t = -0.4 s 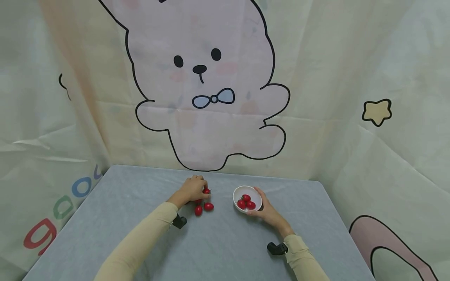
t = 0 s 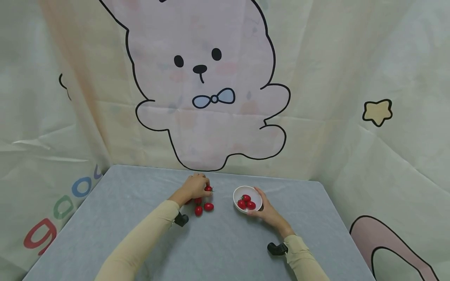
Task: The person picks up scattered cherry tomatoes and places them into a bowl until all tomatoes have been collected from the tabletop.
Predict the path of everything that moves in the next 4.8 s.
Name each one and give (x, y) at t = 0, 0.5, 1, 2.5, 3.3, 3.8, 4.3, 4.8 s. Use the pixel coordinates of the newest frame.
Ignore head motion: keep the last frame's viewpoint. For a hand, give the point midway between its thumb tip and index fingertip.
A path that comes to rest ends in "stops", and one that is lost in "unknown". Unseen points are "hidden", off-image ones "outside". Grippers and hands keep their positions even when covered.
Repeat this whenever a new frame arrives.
red cherry tomato: (208, 190) (213, 186) (219, 186) (242, 191) (247, 194) (248, 207) stops
left hand: (213, 192) (217, 189) (223, 189) (246, 195) (252, 198) (251, 196) (247, 195) (238, 192)

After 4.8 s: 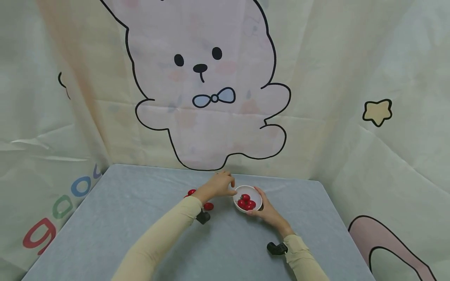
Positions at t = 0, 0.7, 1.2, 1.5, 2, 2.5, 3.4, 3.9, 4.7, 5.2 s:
red cherry tomato: (192, 192) (192, 192) (192, 192) (192, 192) (192, 192) (193, 192) (195, 189) (200, 187) (206, 191) (206, 191)
left hand: (238, 191) (218, 189) (207, 190) (202, 191) (196, 195) (195, 194) (197, 192) (202, 189) (207, 194) (209, 194)

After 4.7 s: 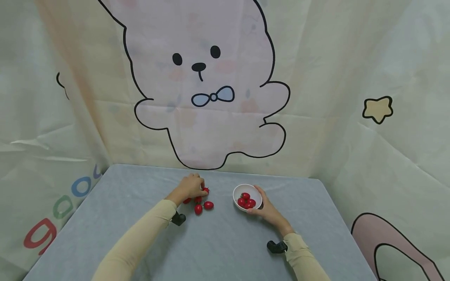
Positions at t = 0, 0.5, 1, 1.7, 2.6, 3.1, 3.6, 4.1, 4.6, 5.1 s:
red cherry tomato: (205, 190) (206, 191) (206, 190) (210, 185) (221, 183) (225, 182) (231, 183) (239, 185) (246, 188) (252, 194)
left hand: (207, 193) (208, 193) (208, 193) (211, 188) (222, 186) (226, 186) (232, 187) (240, 188) (248, 192) (249, 194)

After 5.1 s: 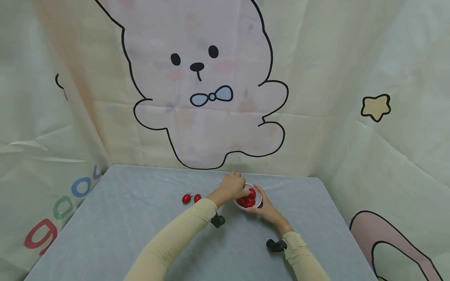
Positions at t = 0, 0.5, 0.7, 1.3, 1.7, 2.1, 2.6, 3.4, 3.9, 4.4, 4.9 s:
left hand: (249, 193) (245, 191) (242, 191) (224, 188) (213, 188) (203, 189) (194, 192) (190, 200) stops

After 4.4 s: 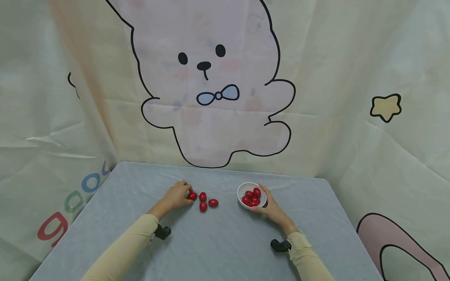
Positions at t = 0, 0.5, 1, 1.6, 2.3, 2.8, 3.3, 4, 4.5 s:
red cherry tomato with green stem: (193, 196) (193, 194) (193, 191) (195, 185) (206, 184) (217, 184) (229, 184) (241, 186) (244, 187)
left hand: (195, 199) (195, 198) (196, 195) (198, 188) (208, 187) (220, 187) (232, 187) (244, 189) (247, 190)

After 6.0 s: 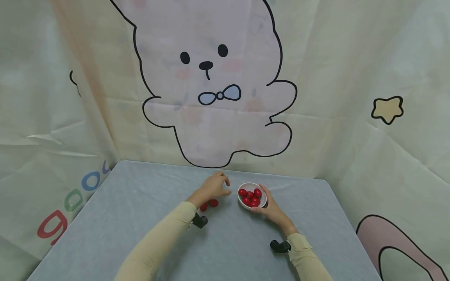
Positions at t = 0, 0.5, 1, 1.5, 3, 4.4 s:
left hand: (233, 191) (219, 193) (209, 195) (206, 197) stops

